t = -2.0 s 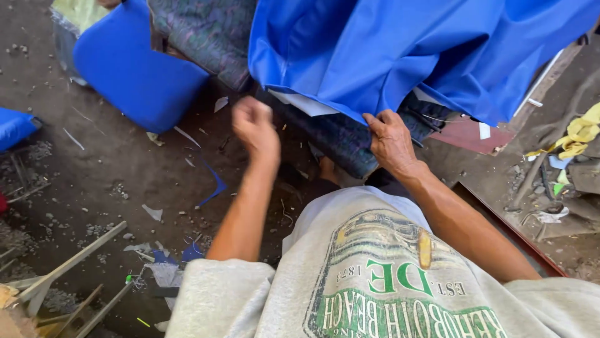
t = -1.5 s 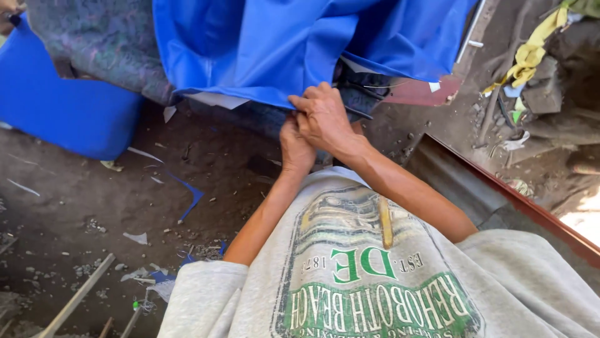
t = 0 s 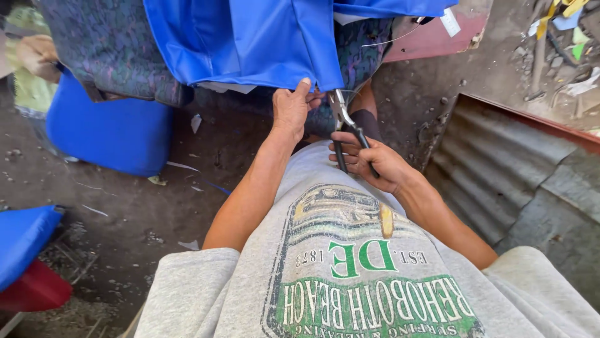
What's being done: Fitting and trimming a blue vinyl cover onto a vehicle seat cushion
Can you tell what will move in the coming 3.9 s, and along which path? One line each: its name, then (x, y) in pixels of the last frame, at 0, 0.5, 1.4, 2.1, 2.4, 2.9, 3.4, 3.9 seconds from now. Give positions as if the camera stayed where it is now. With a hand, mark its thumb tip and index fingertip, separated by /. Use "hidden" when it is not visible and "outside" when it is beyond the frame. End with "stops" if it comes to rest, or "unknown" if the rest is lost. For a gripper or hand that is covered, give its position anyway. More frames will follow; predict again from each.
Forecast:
blue vinyl seat cover: (272, 36) (269, 31) (269, 29) (267, 32) (269, 30) (262, 17) (265, 29) (265, 27)
black-handled pliers: (345, 124) (332, 126) (332, 125) (332, 127) (350, 122) (373, 127) (348, 119) (348, 113)
left hand: (312, 78)/(310, 92) (312, 80)/(307, 93) (317, 77)/(317, 87) (312, 81)/(312, 88) (314, 75)/(313, 85) (303, 62)/(304, 71) (316, 59)/(316, 66) (322, 66)/(322, 72)
right hand: (359, 169)/(334, 136) (335, 159)/(320, 133) (320, 145)/(318, 129) (316, 127)/(318, 133) (341, 131)/(340, 128) (361, 146)/(373, 118) (333, 143)/(339, 113) (347, 136)/(350, 92)

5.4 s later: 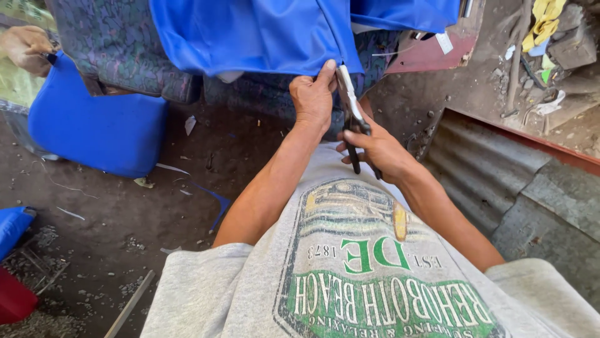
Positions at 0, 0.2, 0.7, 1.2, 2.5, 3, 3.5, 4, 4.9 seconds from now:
blue vinyl seat cover: (277, 33) (286, 32) (286, 37) (288, 41) outside outside outside (237, 23) outside
black-handled pliers: (353, 113) (364, 121) (354, 116) (355, 119) (457, 3) stops
left hand: (332, 61)/(320, 88) (332, 64)/(330, 75) (337, 68)/(331, 79) (338, 72)/(331, 82) (309, 82)/(296, 81) outside unknown
right hand: (345, 133)/(343, 108) (359, 147)/(353, 115) (340, 141)/(344, 102) (350, 143)/(345, 103) outside unknown

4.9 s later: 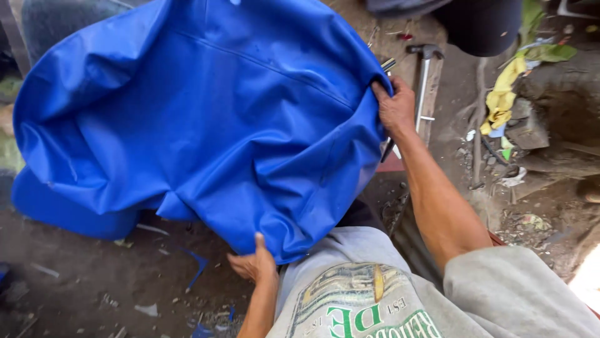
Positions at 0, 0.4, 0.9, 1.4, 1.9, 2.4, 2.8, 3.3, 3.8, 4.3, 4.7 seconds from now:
blue vinyl seat cover: (216, 122) (214, 105) (241, 82) (225, 92) (242, 90) (233, 83) (221, 93) (225, 94) (213, 135) (203, 162) (211, 180)
left hand: (264, 235)/(231, 255) (341, 116)/(329, 78) (360, 115)/(355, 78) (340, 87)/(333, 49) (297, 37)/(293, 37) (368, 98)/(360, 60) (374, 105)/(369, 57) (353, 118)/(349, 66) (345, 130)/(336, 93) (266, 246)/(280, 241) (250, 250)/(265, 244)
right hand: (373, 87)/(378, 87) (353, 123)/(358, 93) (386, 101)/(390, 79) (355, 106)/(353, 108) (362, 93)/(355, 104) (355, 96)/(355, 106) (346, 107)/(344, 114) (347, 156)/(342, 156) (333, 185)/(340, 178) (323, 208)/(324, 205) (323, 222)/(337, 209)

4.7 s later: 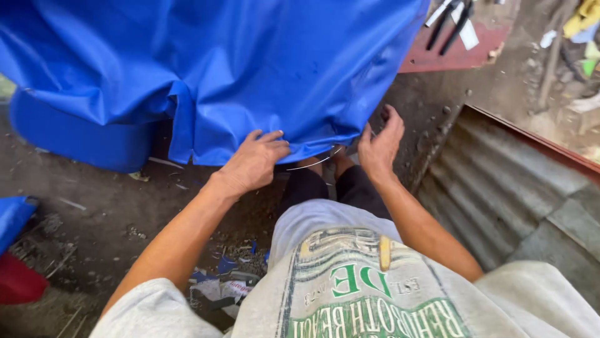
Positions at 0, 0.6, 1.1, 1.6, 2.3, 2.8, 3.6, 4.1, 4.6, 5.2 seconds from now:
blue vinyl seat cover: (211, 61) (230, 59) (209, 92) (216, 100) (231, 105) (231, 110) (228, 100) (241, 115) (254, 114) (248, 98)
left hand: (268, 158)/(287, 152) (286, 162)/(306, 147) (302, 159)/(316, 147) (314, 159)/(329, 144) (301, 170)/(322, 157) (309, 158)/(320, 145) (319, 163)/(323, 160) (312, 163)/(321, 157) (312, 155)/(307, 161) (303, 174)/(290, 164)
right hand: (361, 123)/(380, 104) (338, 141)/(357, 131) (351, 140)/(343, 136) (350, 142)/(334, 139) (339, 158)/(332, 155) (347, 155)/(361, 142) (332, 136)/(340, 131) (327, 159)/(326, 155) (320, 173)/(324, 168) (322, 161)/(321, 154)

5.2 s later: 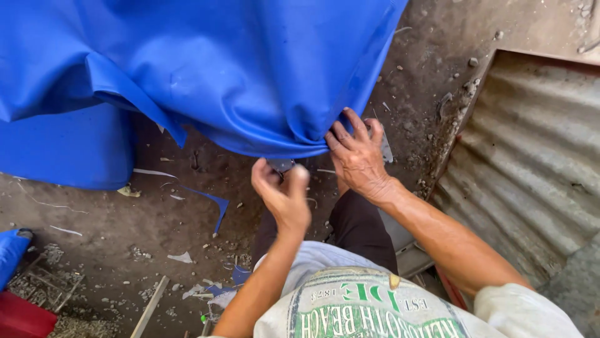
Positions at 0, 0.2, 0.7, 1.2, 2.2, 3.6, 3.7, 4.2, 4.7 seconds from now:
blue vinyl seat cover: (206, 61) (195, 46) outside (170, 22) (180, 33) outside outside outside outside
left hand: (303, 165)/(283, 153) (299, 131)/(297, 120) (293, 138)/(282, 131) (289, 138)/(274, 128) (255, 137)/(244, 135) outside outside outside outside
right hand: (329, 144)/(325, 133) (323, 154)/(324, 133) (369, 79)/(358, 83) (353, 88)/(338, 83) (327, 90)/(329, 88) outside outside outside outside

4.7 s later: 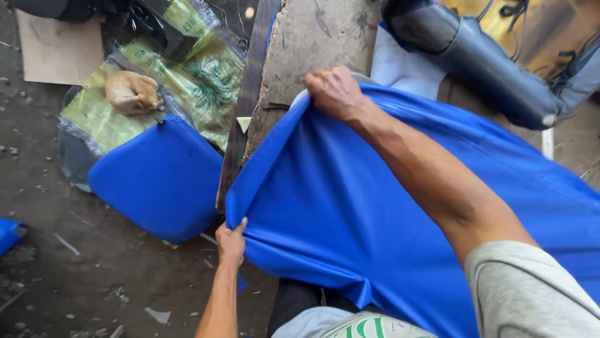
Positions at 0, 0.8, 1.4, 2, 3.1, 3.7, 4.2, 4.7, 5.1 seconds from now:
blue vinyl seat cover: (394, 207) (419, 214) (418, 193) (405, 186) (392, 181) (389, 192) (365, 169) (367, 181) (371, 192)
patterned grey vehicle seat cushion: (302, 97) (340, 84) (355, 80) (342, 76) hidden hidden hidden hidden hidden
left hand: (245, 218)/(242, 223) (308, 108)/(313, 97) (326, 114)/(328, 99) (335, 93)/(329, 82) (322, 83)/(320, 80) (323, 91)/(312, 98) (261, 130)/(251, 135) (242, 205)/(237, 213) (246, 211)/(253, 220)
right hand: (313, 91)/(315, 90) (355, 101)/(358, 76) (406, 110)/(401, 97) (391, 99)/(386, 78) (352, 75)/(373, 84) (344, 84)/(363, 89) (322, 82)/(323, 68) (317, 83)/(319, 71) (320, 91)/(326, 77)

